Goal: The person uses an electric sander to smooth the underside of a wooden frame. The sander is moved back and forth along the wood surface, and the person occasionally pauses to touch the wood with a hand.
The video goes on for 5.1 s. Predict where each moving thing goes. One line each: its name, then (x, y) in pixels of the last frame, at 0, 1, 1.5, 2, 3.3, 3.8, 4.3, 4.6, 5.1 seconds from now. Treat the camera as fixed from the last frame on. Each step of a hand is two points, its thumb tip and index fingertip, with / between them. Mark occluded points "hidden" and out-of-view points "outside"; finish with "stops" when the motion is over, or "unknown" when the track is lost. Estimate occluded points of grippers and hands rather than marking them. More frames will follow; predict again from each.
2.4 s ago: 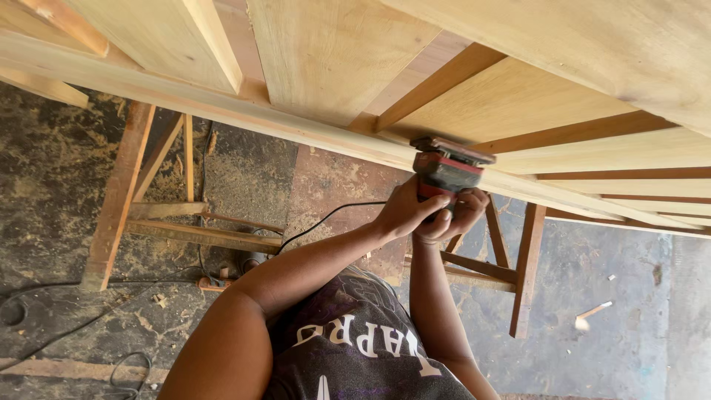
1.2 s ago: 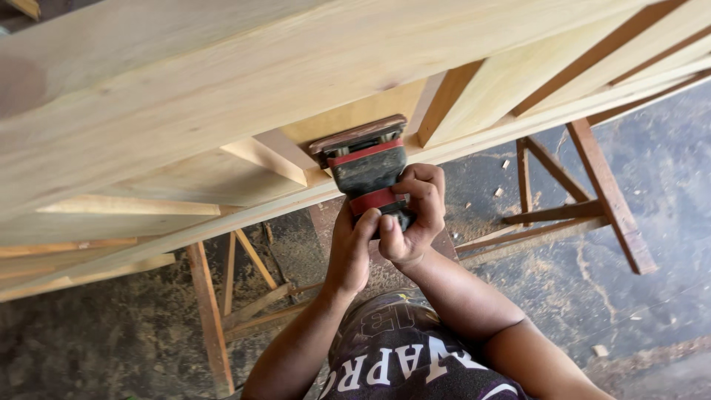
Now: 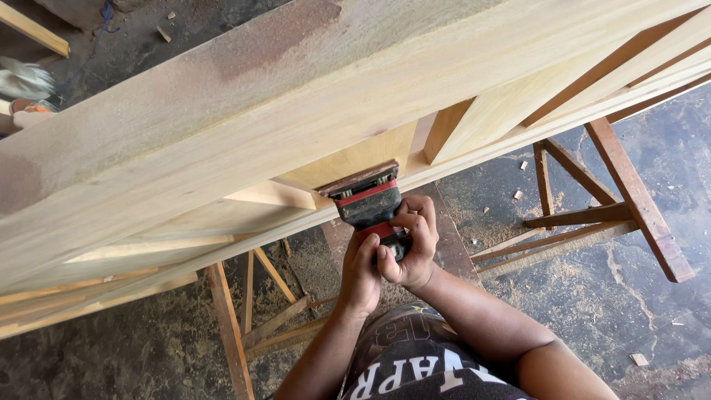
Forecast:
black and red electric sander: (367, 203) (376, 206) (374, 205) (395, 169) (301, 280) (312, 276) (308, 247) (271, 236) (249, 235)
left hand: (373, 233)/(381, 209) (374, 233)/(388, 214) (376, 228)/(387, 211) (395, 214)/(415, 193) (307, 304)/(330, 282) (316, 298)/(336, 279) (315, 269)/(326, 252) (282, 257)/(296, 237) (264, 263)/(285, 239)
right hand: (376, 242)/(393, 213) (386, 243)/(400, 219) (383, 242)/(398, 216) (412, 231)/(434, 195) (295, 334)/(311, 307) (301, 321)/(320, 299) (306, 290)/(320, 263) (265, 285)/(280, 255) (241, 288)/(261, 264)

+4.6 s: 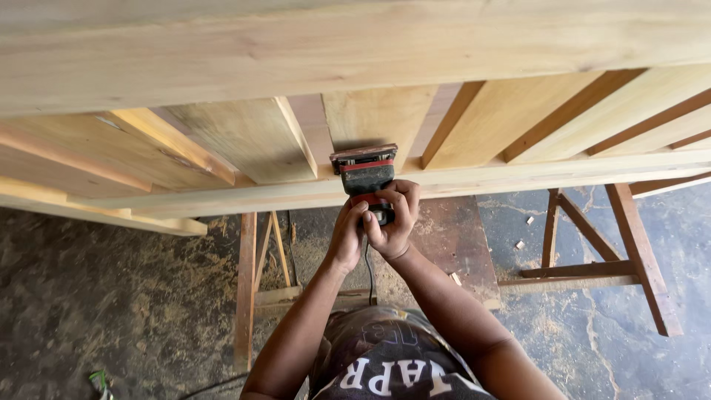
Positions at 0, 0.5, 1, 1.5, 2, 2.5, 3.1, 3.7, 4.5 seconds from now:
black and red electric sander: (368, 178) (372, 161) (375, 142) (361, 140) (416, 137) (368, 144) (384, 145) (408, 141) (392, 145)
left hand: (363, 203)/(372, 193) (370, 192)/(383, 182) (364, 191)/(383, 177) (343, 197)/(379, 196) (408, 192)/(427, 189) (348, 195)/(379, 197) (369, 196)/(398, 188) (400, 197)/(418, 201) (384, 192)/(407, 197)
right hand: (365, 210)/(381, 192) (370, 193)/(384, 183) (363, 183)/(375, 173) (349, 177)/(353, 169) (419, 171)/(418, 166) (355, 181)/(361, 172) (385, 191)/(389, 183) (405, 178)/(409, 170) (387, 177)/(393, 171)

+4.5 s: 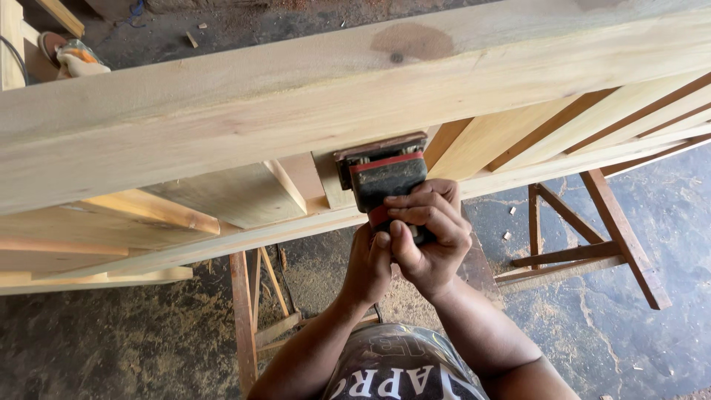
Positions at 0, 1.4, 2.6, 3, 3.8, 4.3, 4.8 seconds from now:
black and red electric sander: (387, 180) (341, 189) (396, 185) (408, 177) (404, 188) (400, 195) (399, 189)
left hand: (385, 228)/(405, 224) (328, 245)/(363, 243) (400, 229)/(413, 231) (411, 227)/(423, 218) (403, 239)/(416, 229) (401, 237)/(413, 234) (401, 233)/(412, 231)
right hand: (390, 220)/(394, 211) (332, 237)/(340, 225) (400, 220)/(403, 214) (416, 217)/(416, 208) (414, 229)/(414, 220) (408, 229)/(408, 221) (404, 224)/(405, 217)

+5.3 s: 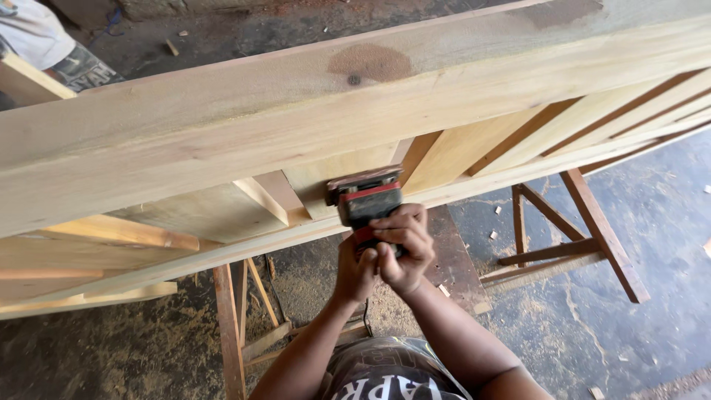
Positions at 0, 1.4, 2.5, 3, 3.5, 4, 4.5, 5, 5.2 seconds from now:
black and red electric sander: (370, 204) (325, 208) (315, 224) (318, 233) (319, 227) (302, 212) (312, 221) (336, 257) (356, 255)
left hand: (370, 247)/(384, 246) (317, 262)/(347, 244) (283, 255)/(322, 245) (299, 247)/(328, 242) (297, 241)/(327, 253) (266, 228)/(298, 254) (284, 240)/(311, 262) (321, 280)/(350, 282) (352, 281)/(376, 270)
right hand: (374, 242)/(376, 234) (315, 257)/(321, 246) (269, 276)/(269, 270) (284, 275)/(283, 266) (283, 272)/(281, 263) (247, 275)/(253, 264) (277, 277)/(281, 262) (328, 304)/(327, 290) (349, 298)/(369, 267)

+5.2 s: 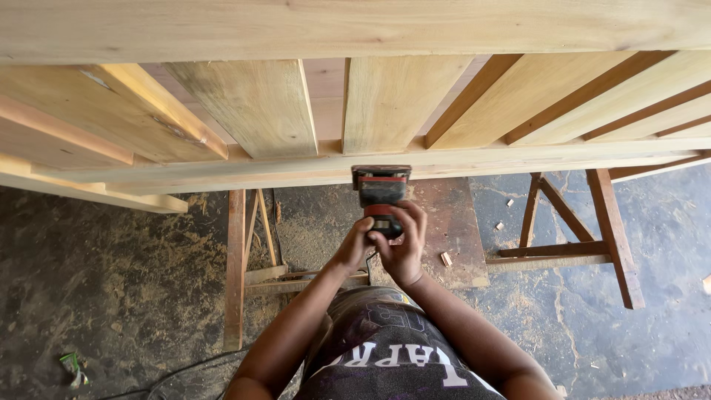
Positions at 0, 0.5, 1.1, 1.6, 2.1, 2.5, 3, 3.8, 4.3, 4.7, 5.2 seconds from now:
black and red electric sander: (381, 193) (426, 161) (453, 109) (449, 114) (423, 148) (418, 159) (425, 152) (449, 129) (383, 202) (359, 244) (357, 245)
left hand: (373, 217)/(394, 216) (448, 200)/(448, 171) (461, 149)/(473, 137) (453, 154)/(469, 147) (428, 181)/(440, 173) (425, 183)/(434, 171) (431, 182)/(443, 175) (440, 173)/(464, 165) (373, 229)/(393, 231) (348, 275)/(371, 264) (344, 275)/(368, 263)
right hand: (368, 230)/(392, 205) (457, 192)/(466, 165) (504, 138)/(509, 113) (479, 144)/(496, 124) (441, 175)/(455, 158) (429, 180)/(443, 163) (436, 178)/(450, 159) (452, 188)/(484, 148) (440, 191)/(441, 165) (425, 146)/(446, 116) (467, 91)/(598, 76)

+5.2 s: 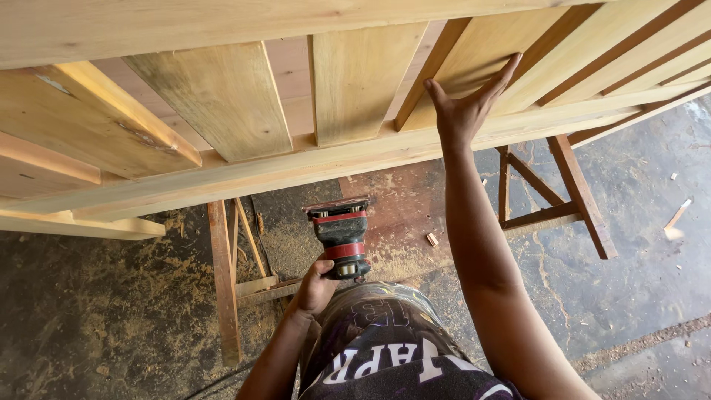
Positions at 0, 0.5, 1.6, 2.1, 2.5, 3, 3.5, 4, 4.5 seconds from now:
black and red electric sander: (340, 232) (349, 203) (370, 130) (371, 130) (364, 141) (352, 150) (369, 149) (353, 154) (365, 157)
left hand: (332, 262)/(354, 248) (341, 233)/(364, 222) (370, 154)/(389, 157) (375, 157)/(393, 160) (367, 166)/(384, 166) (357, 170)/(375, 171) (374, 170)/(389, 171) (352, 176)/(369, 177) (362, 179)/(377, 178)
right hand: (421, 68)/(532, 37) (411, 147)/(424, 129) (369, 158)/(374, 148) (374, 160)/(380, 154) (360, 169)/(365, 160) (347, 174)/(354, 164) (364, 176)/(372, 166) (344, 185)/(354, 173) (357, 190)/(368, 177)

